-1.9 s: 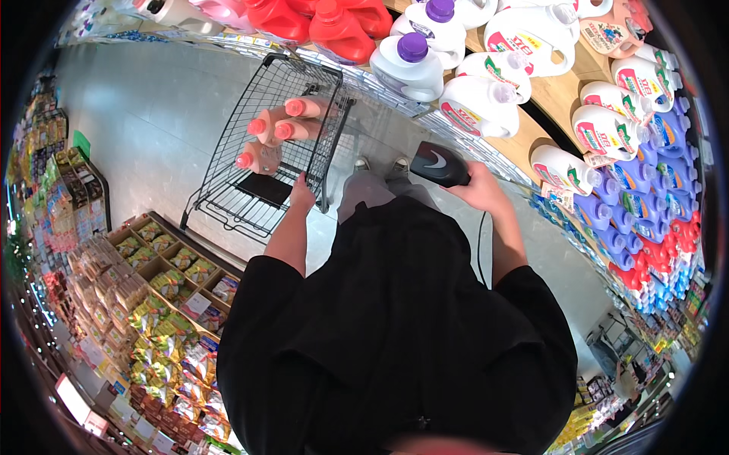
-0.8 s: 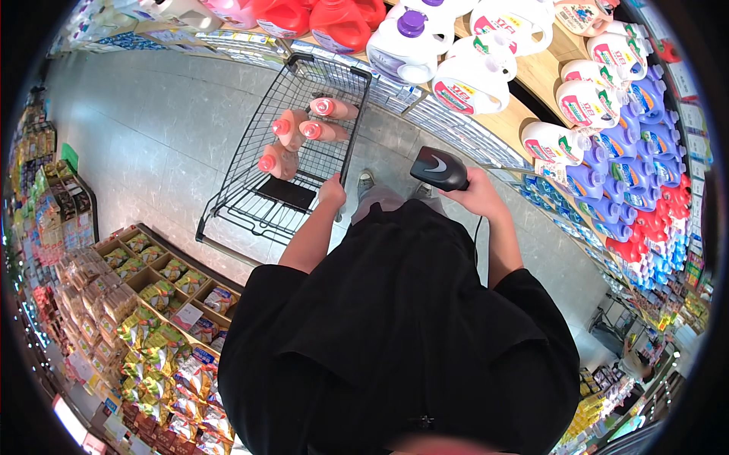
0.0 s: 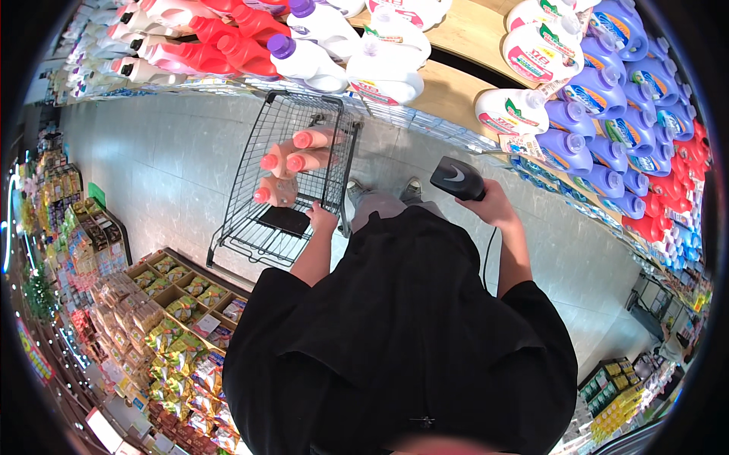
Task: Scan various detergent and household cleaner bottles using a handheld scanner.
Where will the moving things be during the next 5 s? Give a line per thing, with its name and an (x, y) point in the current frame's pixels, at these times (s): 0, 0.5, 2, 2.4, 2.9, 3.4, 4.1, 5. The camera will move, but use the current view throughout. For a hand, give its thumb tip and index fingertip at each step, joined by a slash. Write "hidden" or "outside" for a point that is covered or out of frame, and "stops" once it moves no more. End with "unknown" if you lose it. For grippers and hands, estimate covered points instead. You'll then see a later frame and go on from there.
black handheld barcode scanner: (458, 179) (454, 173) (424, 165) (387, 157) (371, 161) (370, 143) (481, 124) (540, 129)
peach detergent bottle with pink cap: (280, 159) (280, 159) (280, 159) (280, 159) (285, 149) (279, 160) (360, 90) (503, 37)
left hand: (330, 216)/(315, 200) (339, 219)/(332, 204) (305, 191)/(307, 192) (305, 179)/(297, 176) (305, 172)/(300, 167) (292, 164)/(288, 168) (305, 103)/(303, 129) (473, 31)/(465, 43)
right hand: (459, 202)/(461, 189) (457, 196)/(458, 182) (430, 186)/(432, 173) (390, 177)/(390, 165) (374, 180)/(375, 167) (374, 162)/(373, 146) (483, 150)/(485, 125) (536, 153)/(539, 144)

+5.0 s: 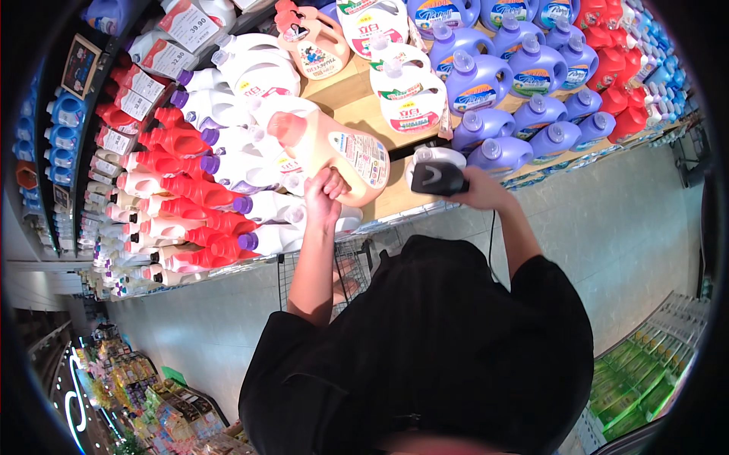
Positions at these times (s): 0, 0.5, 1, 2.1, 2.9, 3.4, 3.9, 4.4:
black handheld barcode scanner: (439, 179) (463, 224) (464, 212) (435, 202) (452, 207) (459, 217) (414, 231) (358, 259)
peach detergent bottle with pink cap: (339, 157) (346, 126) (347, 123) (351, 118) (346, 101) stops
left hand: (326, 167)/(327, 181) (350, 128)/(349, 135) (352, 129)/(356, 132) (338, 98)/(329, 87) (327, 75)/(320, 78) (344, 90)/(332, 79) (367, 296)/(367, 296) (359, 306)/(363, 308)
right hand: (447, 201)/(449, 189) (466, 245)/(465, 231) (467, 235)/(465, 220) (443, 223)/(442, 208) (457, 230)/(456, 215) (464, 240)/(462, 226) (425, 247)/(418, 235) (371, 271)/(362, 260)

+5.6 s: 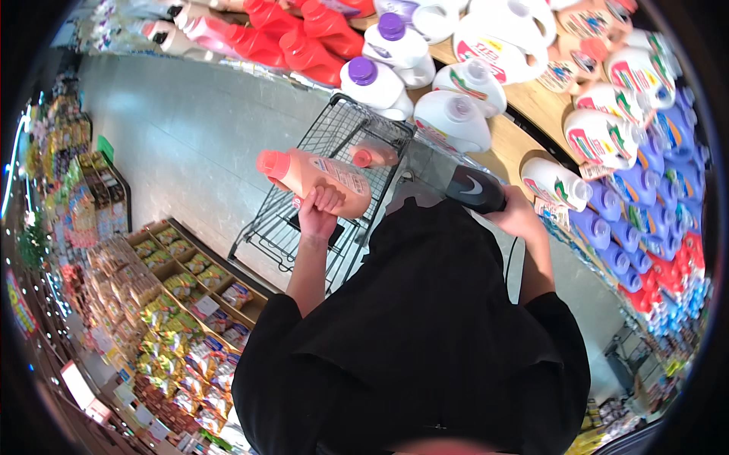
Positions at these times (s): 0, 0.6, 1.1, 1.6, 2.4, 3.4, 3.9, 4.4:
black handheld barcode scanner: (476, 190) (590, 231) (605, 242) (573, 248) (573, 253) (567, 242) (565, 243) (566, 237)
peach detergent bottle with pink cap: (322, 182) (576, 200) (603, 216) (568, 124) (535, 83) (556, 98) (562, 98) (563, 98)
left hand: (311, 189)/(315, 203) (533, 216)/(508, 219) (578, 231)/(555, 228) (561, 140)/(552, 141) (548, 104)/(543, 93) (569, 73)/(577, 61) (583, 74)/(579, 56) (589, 78)/(583, 58)
right hand: (483, 214)/(481, 194) (580, 251)/(589, 234) (593, 264)/(600, 249) (565, 268)/(573, 252) (564, 270)/(572, 255) (556, 261)/(564, 246) (555, 260)/(564, 247) (555, 255)/(564, 240)

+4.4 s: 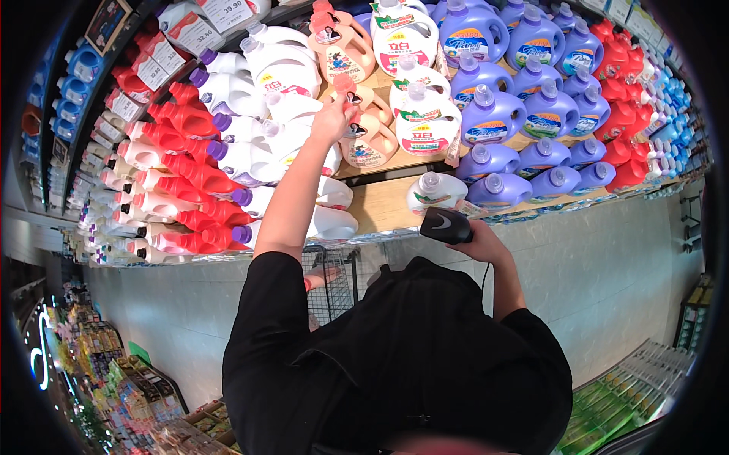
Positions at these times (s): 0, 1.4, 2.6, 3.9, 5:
black handheld barcode scanner: (445, 226) (342, 244) (328, 283) (436, 217) (472, 241)
peach detergent bottle with pink cap: hidden (297, 325) (309, 322) (325, 225) (377, 202)
left hand: (356, 109)/(345, 100) (338, 327)/(341, 329) (311, 318)/(319, 326) (302, 253)/(306, 271) (390, 219)/(392, 214)
right hand: (449, 248)/(448, 230) (354, 263)/(346, 249) (336, 294)/(329, 285) (444, 237)/(441, 220) (474, 263)/(473, 249)

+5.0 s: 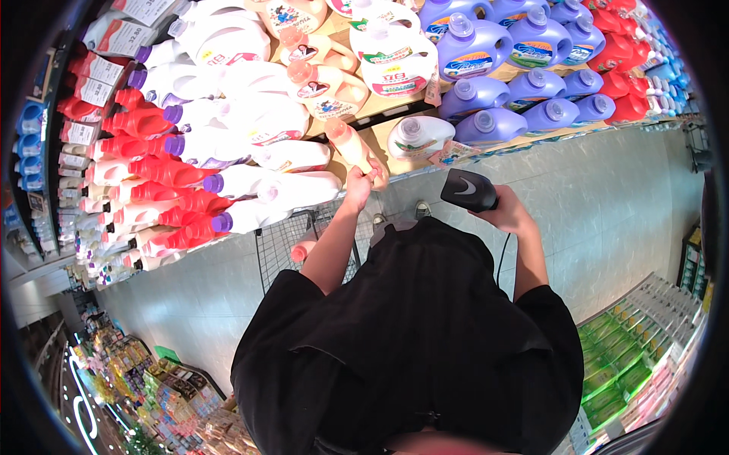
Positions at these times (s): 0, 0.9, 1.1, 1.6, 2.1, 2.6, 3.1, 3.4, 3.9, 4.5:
black handheld barcode scanner: (468, 190) (448, 186) (444, 190) (449, 195) (450, 195) (444, 196) (420, 201) (375, 218) (352, 247) (352, 258)
peach detergent bottle with pink cap: (358, 154) (359, 155) (360, 153) (359, 141) (356, 133) (356, 133) stops
left hand: (375, 170)/(376, 165) (350, 145)/(341, 123) (349, 147)/(343, 129) (346, 131)/(333, 123) (342, 119)/(327, 110) (341, 123)/(319, 109) (354, 249)/(354, 238) (334, 286)/(331, 285) (327, 239)/(336, 244) (327, 239)/(335, 240)
right hand: (472, 214)/(470, 198) (453, 208)/(449, 191) (451, 211)/(448, 194) (456, 217)/(452, 199) (457, 218)/(452, 200) (453, 219)/(447, 200) (430, 222)/(422, 209) (389, 235)/(380, 222) (365, 263)/(352, 250) (358, 274)/(348, 259)

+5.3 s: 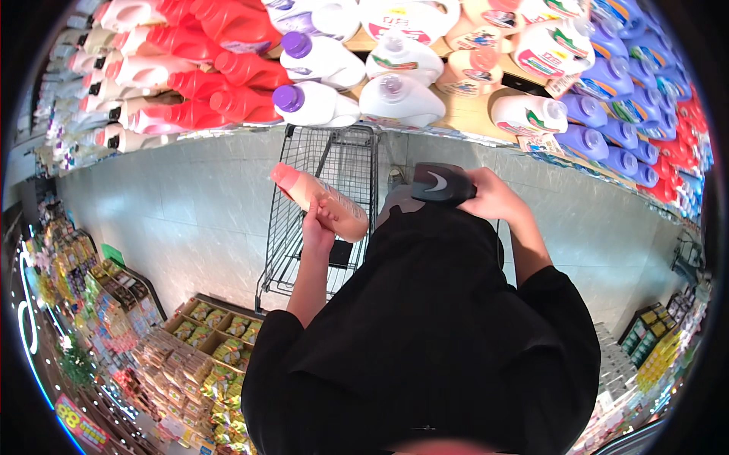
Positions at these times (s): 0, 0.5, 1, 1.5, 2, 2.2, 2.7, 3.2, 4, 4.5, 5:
black handheld barcode scanner: (442, 184) (528, 173) (568, 162) (569, 153) (566, 191) (564, 199) (565, 203) (563, 197) (560, 197) (558, 184) (547, 186)
peach detergent bottle with pink cap: (326, 205) (423, 165) (520, 114) (539, 116) (486, 125) (471, 117) (466, 113) (460, 105) (464, 106) (484, 107) (487, 107)
left hand: (311, 199)/(323, 203) (399, 188)/(391, 206) (510, 148)/(485, 168) (535, 144)/(505, 162) (481, 143)/(479, 152) (472, 136)/(471, 140) (473, 136)/(472, 137) (482, 114)/(481, 119) (490, 127)/(488, 124) (476, 98)/(464, 76) (465, 154)/(461, 131)
right hand: (459, 206)/(447, 183) (529, 197)/(527, 177) (566, 186)/(570, 167) (566, 180)/(569, 161) (562, 211)/(563, 196) (560, 221)/(562, 206) (561, 224)/(563, 209) (560, 218)/(562, 203) (556, 218)/(558, 202) (556, 205)/(557, 188) (545, 208)/(545, 192)

